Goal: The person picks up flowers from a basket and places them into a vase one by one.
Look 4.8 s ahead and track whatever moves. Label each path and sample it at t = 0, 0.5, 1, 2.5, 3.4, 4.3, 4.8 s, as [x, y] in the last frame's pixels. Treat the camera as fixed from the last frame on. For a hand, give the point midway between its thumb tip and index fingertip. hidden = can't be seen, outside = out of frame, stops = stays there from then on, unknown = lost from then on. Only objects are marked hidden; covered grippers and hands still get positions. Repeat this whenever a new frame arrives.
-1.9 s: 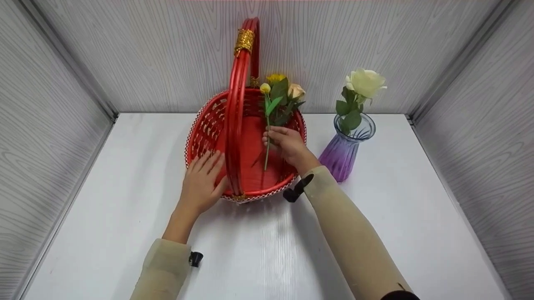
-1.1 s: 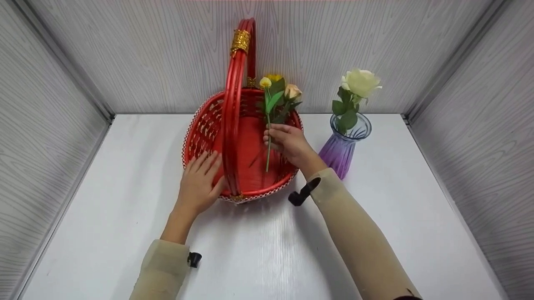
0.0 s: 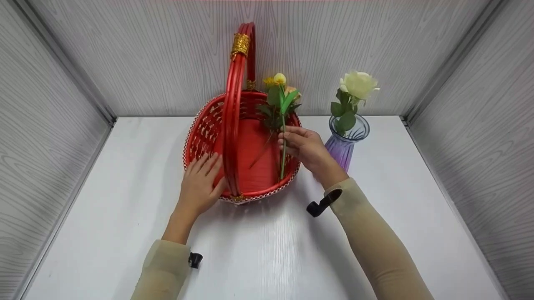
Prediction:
pale yellow tulip: [283, 114] [289, 111] [296, 107] [350, 100] [392, 96] [403, 91] [393, 96]
right hand: [279, 129] [283, 128] [290, 125] [335, 121] [374, 109] [379, 107] [367, 107]

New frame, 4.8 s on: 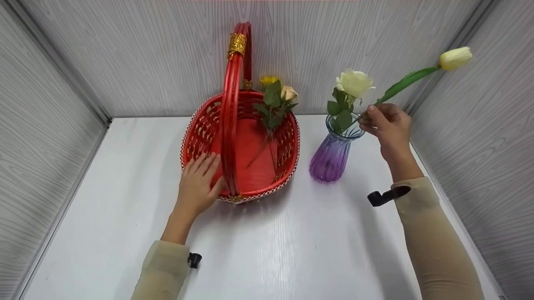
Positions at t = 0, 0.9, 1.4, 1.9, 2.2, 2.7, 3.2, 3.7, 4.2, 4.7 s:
pale yellow tulip: [389, 94] [373, 96] [375, 100] [360, 117] stops
right hand: [363, 105] [357, 107] [355, 113] [356, 116] [347, 123] [310, 137] [286, 134] [274, 132] [265, 131] [261, 129]

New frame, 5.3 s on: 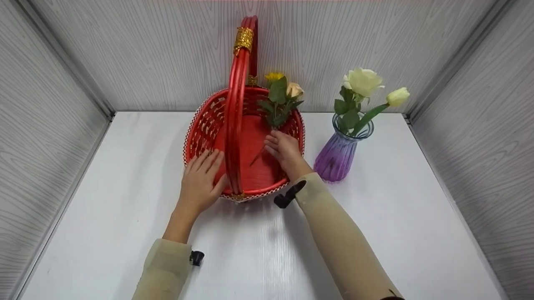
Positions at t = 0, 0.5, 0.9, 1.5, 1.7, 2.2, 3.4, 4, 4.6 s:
peach rose: [281, 112] [281, 112] [281, 112] [282, 114] [283, 114] [282, 114] [278, 109] [295, 104] [286, 108]
right hand: [268, 129] [269, 132] [268, 133] [268, 130] [269, 129] [269, 129] [270, 126] [287, 132] [296, 135]

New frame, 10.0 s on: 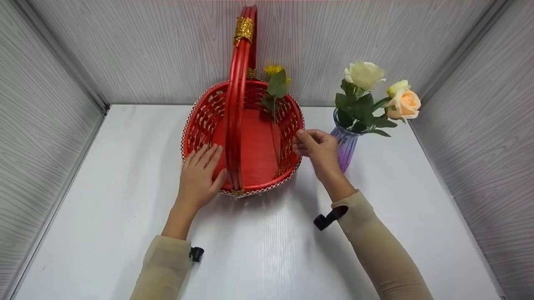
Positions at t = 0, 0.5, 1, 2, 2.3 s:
right hand: [294, 130] [282, 116] [284, 111] [276, 112] [277, 111]

